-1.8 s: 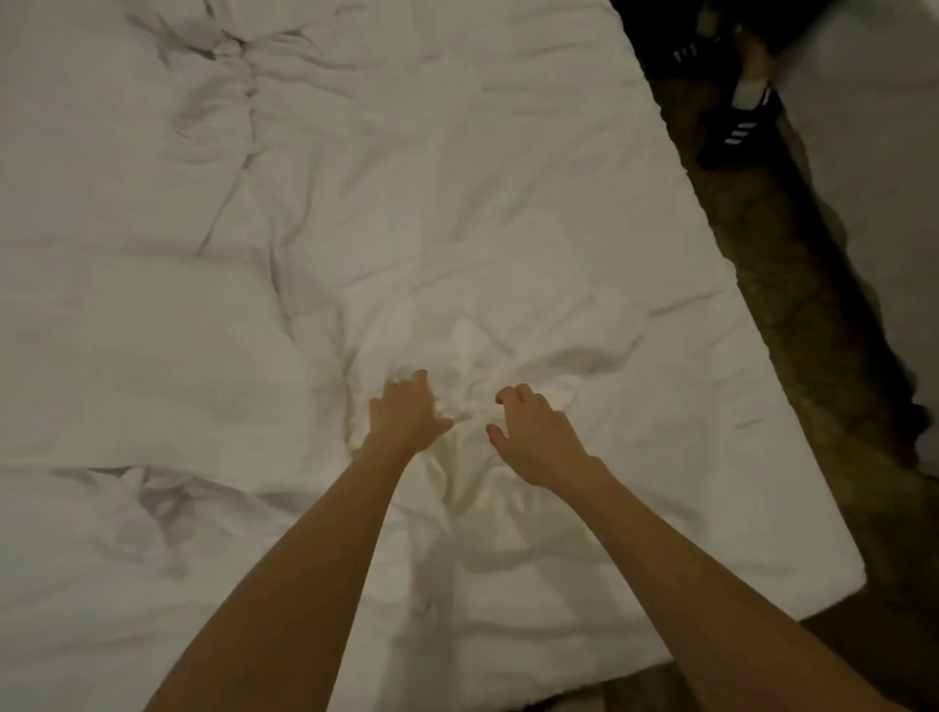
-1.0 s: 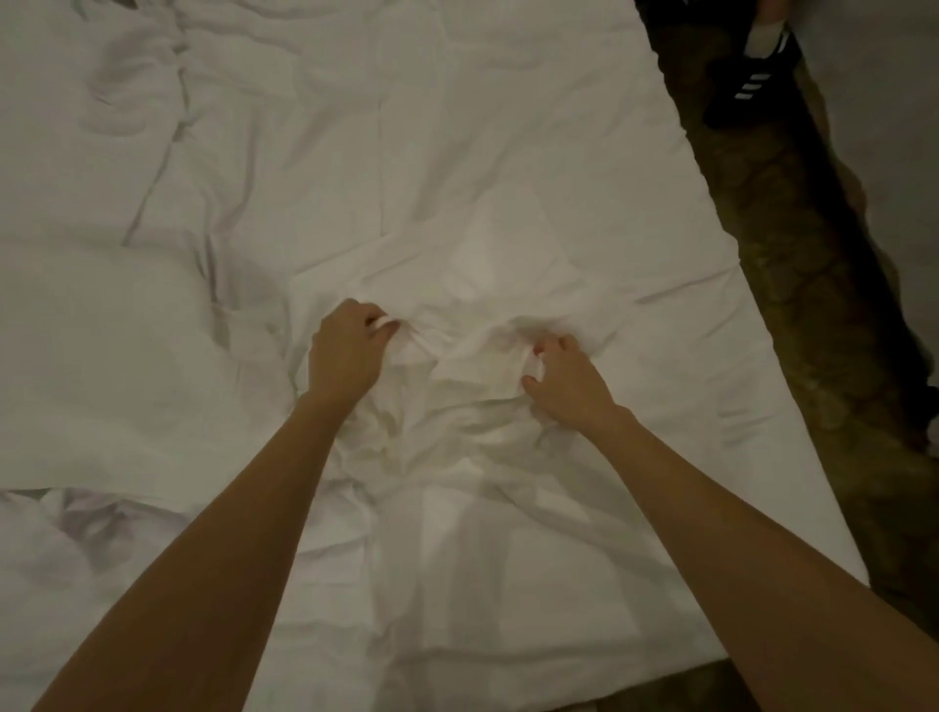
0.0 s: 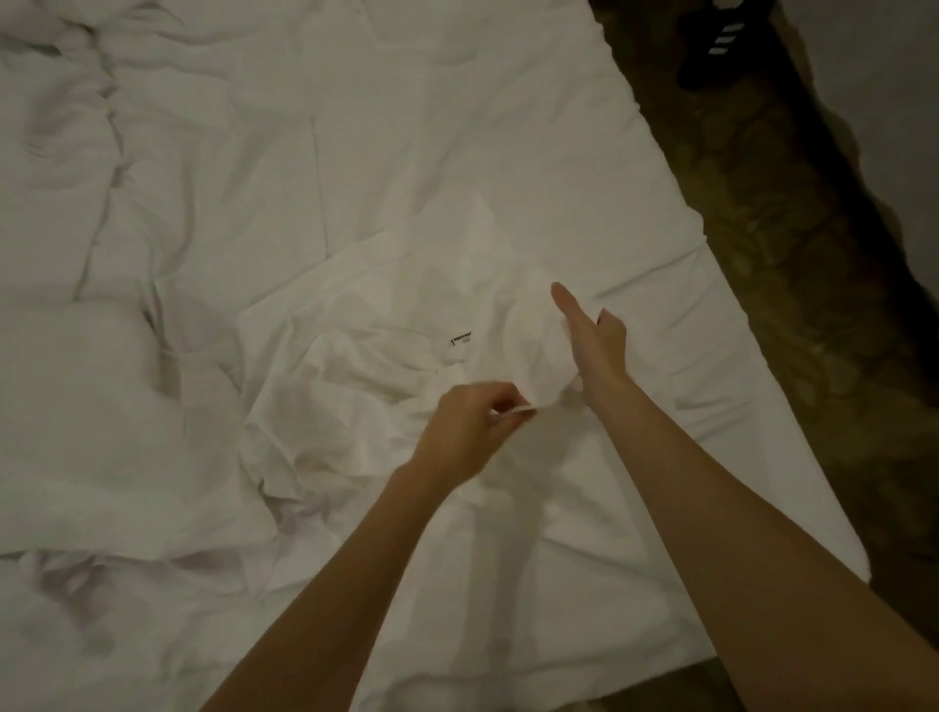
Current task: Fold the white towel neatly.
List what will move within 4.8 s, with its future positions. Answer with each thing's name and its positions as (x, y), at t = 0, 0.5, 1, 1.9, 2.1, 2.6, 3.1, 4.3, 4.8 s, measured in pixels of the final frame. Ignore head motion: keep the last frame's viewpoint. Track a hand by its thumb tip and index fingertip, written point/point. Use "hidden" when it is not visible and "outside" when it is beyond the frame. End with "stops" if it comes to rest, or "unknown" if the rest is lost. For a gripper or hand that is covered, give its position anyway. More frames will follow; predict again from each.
white towel: (418, 360) (464, 428) (485, 478) (471, 482) (448, 485) (407, 432) (425, 377) (410, 327) (423, 353)
left hand: (532, 409)/(525, 417) (605, 624)/(593, 629) (573, 654)/(560, 625) (417, 493)/(427, 489) (333, 400)/(339, 386) (282, 300)/(258, 288) (282, 225)/(284, 240) (331, 207)/(300, 165) (269, 327)/(234, 317)
right hand: (551, 284)/(573, 304) (679, 492)/(693, 500) (608, 620)/(617, 620) (571, 408)/(559, 413) (496, 356)/(492, 353) (368, 269)/(371, 256) (406, 184)/(409, 185) (355, 202)/(367, 172) (300, 402)/(312, 390)

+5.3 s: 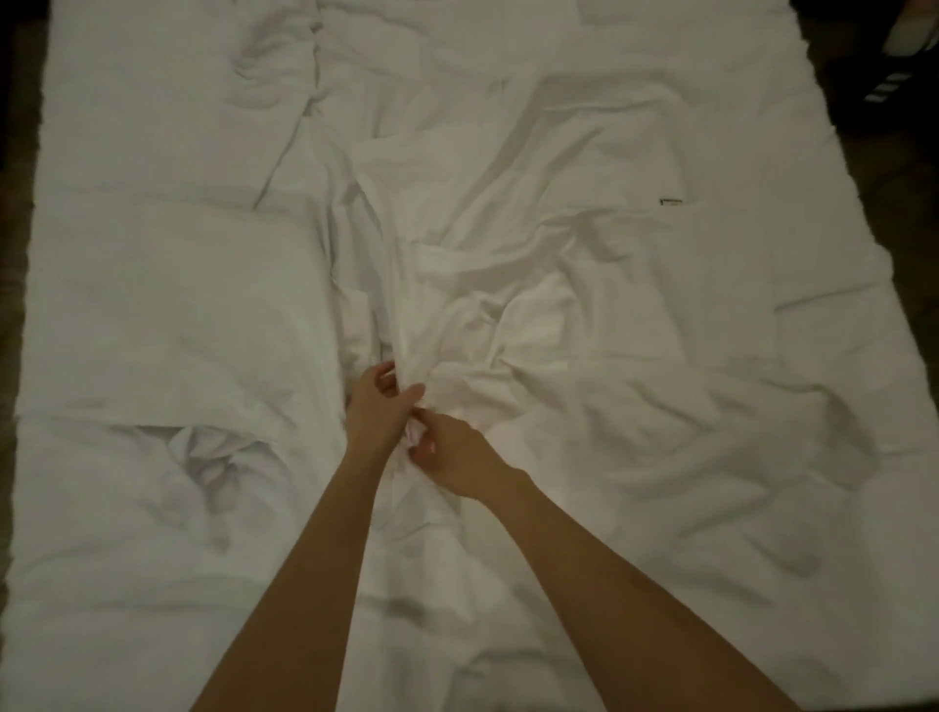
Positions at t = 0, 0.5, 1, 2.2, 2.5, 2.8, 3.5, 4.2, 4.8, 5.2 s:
white towel: (587, 352) (600, 381) (613, 410) (635, 432) (656, 444) (663, 445) (695, 465) (656, 448) (673, 465) (651, 405)
left hand: (424, 389)/(394, 369) (568, 574)/(552, 564) (620, 653)/(575, 623) (763, 513)/(699, 495) (818, 550)/(802, 550) (879, 694)/(873, 706) outside (755, 697)/(742, 693) (812, 559)/(775, 528) (783, 468)/(765, 468)
right hand: (408, 440)/(406, 409) (607, 557)/(599, 539) (740, 621)/(728, 624) (737, 605)/(741, 614) (922, 616)/(901, 617) (866, 533)/(829, 550) outside (893, 682)/(881, 660) (870, 481)/(859, 468) (850, 329)/(845, 339)

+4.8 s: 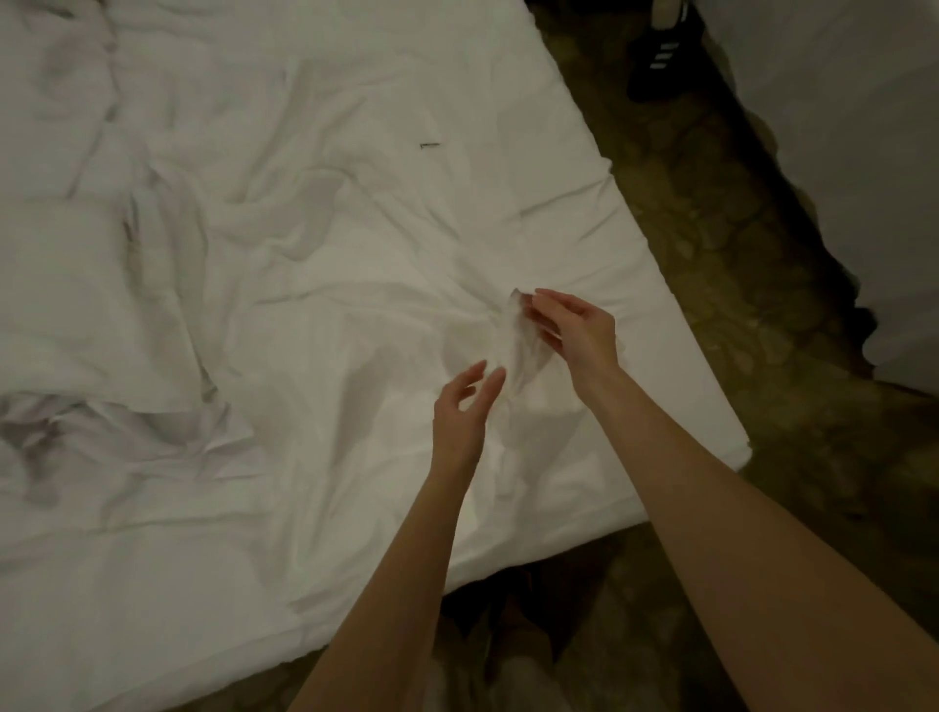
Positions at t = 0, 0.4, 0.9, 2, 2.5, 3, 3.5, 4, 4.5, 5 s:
white towel: (396, 323) (390, 286) (384, 226) (403, 190) (382, 181) (380, 180) (439, 211) (407, 208) (378, 181) (331, 179)
left hand: (504, 370)/(492, 362) (489, 313)/(489, 322) (392, 150)/(399, 162) (412, 69)/(396, 63) (456, 180)/(454, 165) (441, 240)/(442, 245) (450, 266)/(453, 268) (411, 300)/(394, 324) (351, 220)/(367, 241) (274, 128)/(256, 140)
right hand: (533, 301)/(533, 296) (501, 191)/(504, 202) (467, 97)/(470, 109) (474, 59)/(490, 60) (519, 155)/(523, 168) (517, 240)/(517, 251) (602, 270)/(614, 278) (462, 219)/(478, 217) (409, 229)/(424, 226) (288, 123)/(288, 116)

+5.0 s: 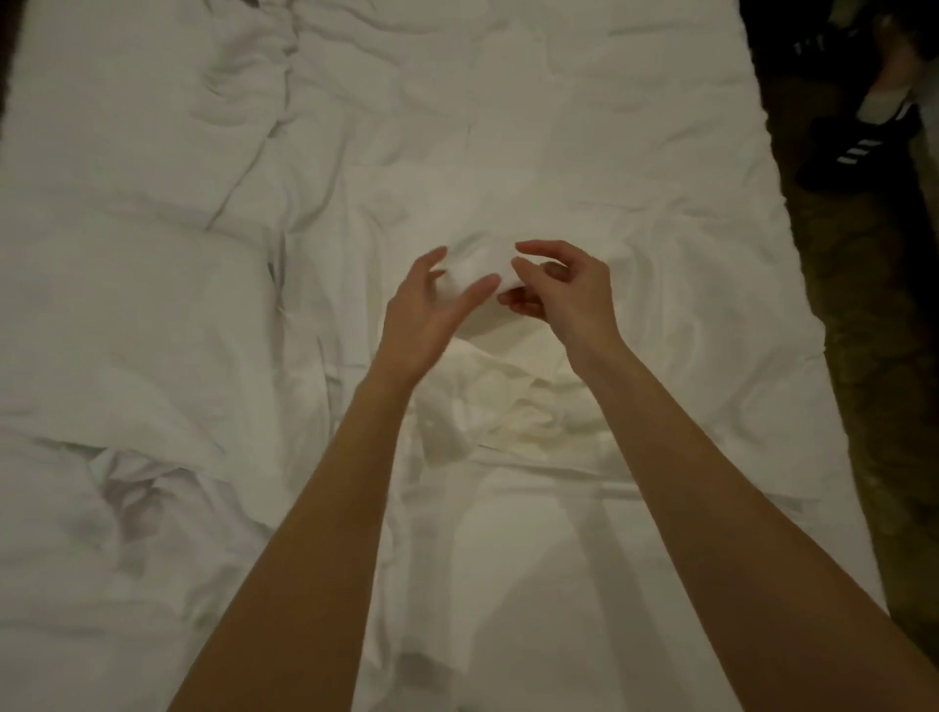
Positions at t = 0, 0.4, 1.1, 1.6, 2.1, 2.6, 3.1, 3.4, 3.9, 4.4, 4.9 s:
white towel: (543, 338) (513, 327) (503, 317) (522, 306) (535, 339) (544, 365) (546, 360) (555, 355) (567, 370) (573, 370) (574, 364)
left hand: (504, 278)/(458, 254) (392, 204)/(391, 211) (364, 198)/(360, 211) (366, 305)/(368, 306) (370, 444)/(368, 453) (322, 465)/(320, 483) (447, 479)/(444, 477) (504, 442)/(485, 457) (534, 466)/(532, 467) (524, 473)/(520, 468) (437, 464)/(434, 471)
right hand: (515, 264)/(514, 251) (443, 203)/(448, 218) (410, 175)/(409, 177) (404, 295)/(404, 275) (470, 439)/(468, 419) (594, 471)/(586, 497) (635, 455)/(631, 462) (737, 447)/(722, 453) (815, 474)/(819, 476) (816, 492)/(820, 501) (785, 473)/(777, 479)

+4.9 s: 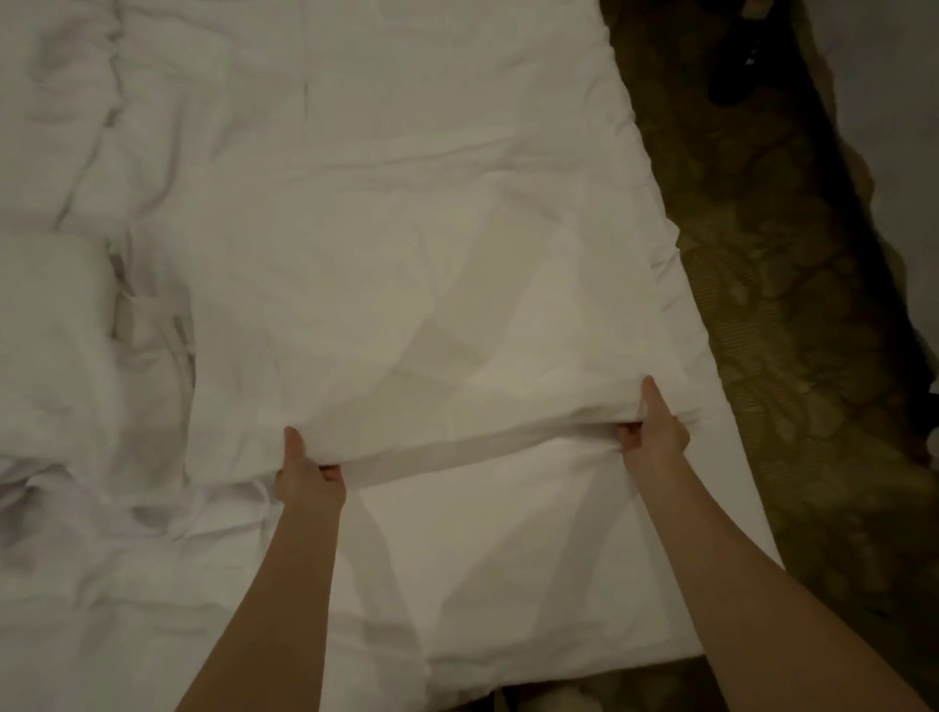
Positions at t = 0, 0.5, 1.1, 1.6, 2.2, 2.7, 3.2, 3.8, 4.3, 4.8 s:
white towel: (418, 301) (414, 303) (336, 296) (251, 331) (243, 319) (268, 313) (272, 312) (340, 357) (337, 362) (359, 350)
left hand: (298, 418)/(299, 427) (241, 436)/(246, 437) (223, 442)/(213, 438) (192, 454)/(213, 436) (165, 452)/(179, 453) (182, 459)/(188, 461) (208, 460)/(203, 465) (277, 533)/(277, 526) (231, 420)/(250, 427) (231, 259)/(251, 277)
right hand: (636, 374)/(639, 384) (594, 381)/(603, 388) (426, 330)/(423, 360) (173, 448)/(159, 422) (218, 463)/(228, 449) (389, 437)/(387, 457) (393, 407)/(394, 411) (474, 478)/(476, 502) (445, 351)/(470, 348) (406, 209)/(440, 214)

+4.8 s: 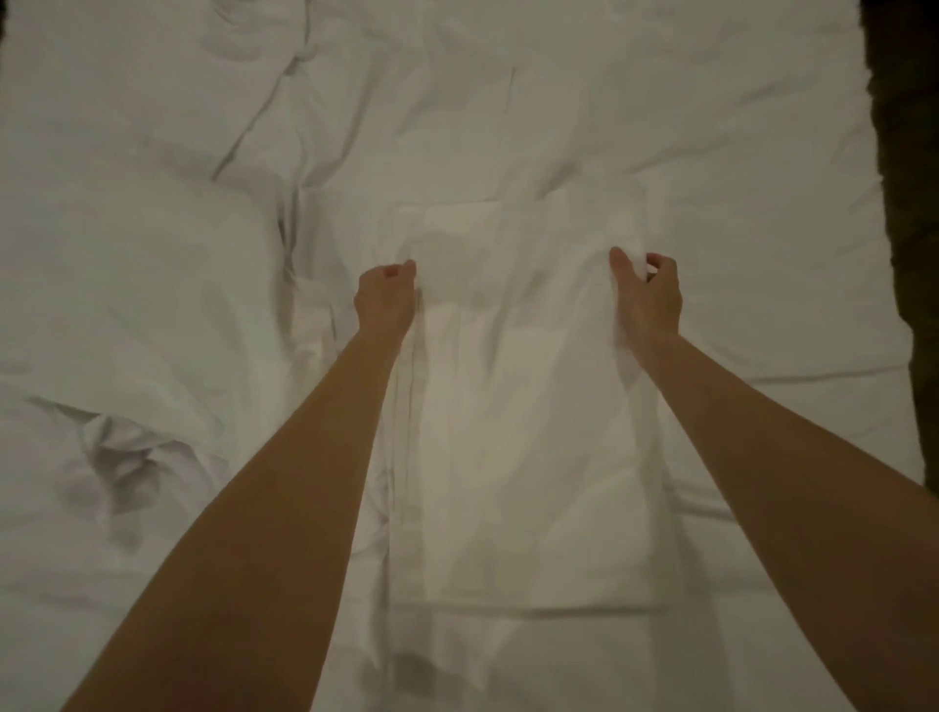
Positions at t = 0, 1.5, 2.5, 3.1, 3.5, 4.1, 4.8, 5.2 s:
white towel: (521, 389) (525, 375) (537, 404) (536, 307) (530, 268) (526, 256) (513, 282) (525, 268)
left hand: (408, 261)/(419, 282) (424, 349)/(413, 357) (426, 500)/(416, 461) (415, 240)/(396, 276) (439, 212)/(431, 226) (457, 254)/(420, 257) (476, 255)/(462, 210) (421, 203)/(395, 181)
right hand: (618, 247)/(642, 255) (606, 324)/(614, 334) (657, 492)/(675, 456) (661, 238)/(687, 281) (652, 210)/(655, 234) (628, 197)/(633, 192) (551, 265)/(567, 227) (641, 189)/(639, 219)

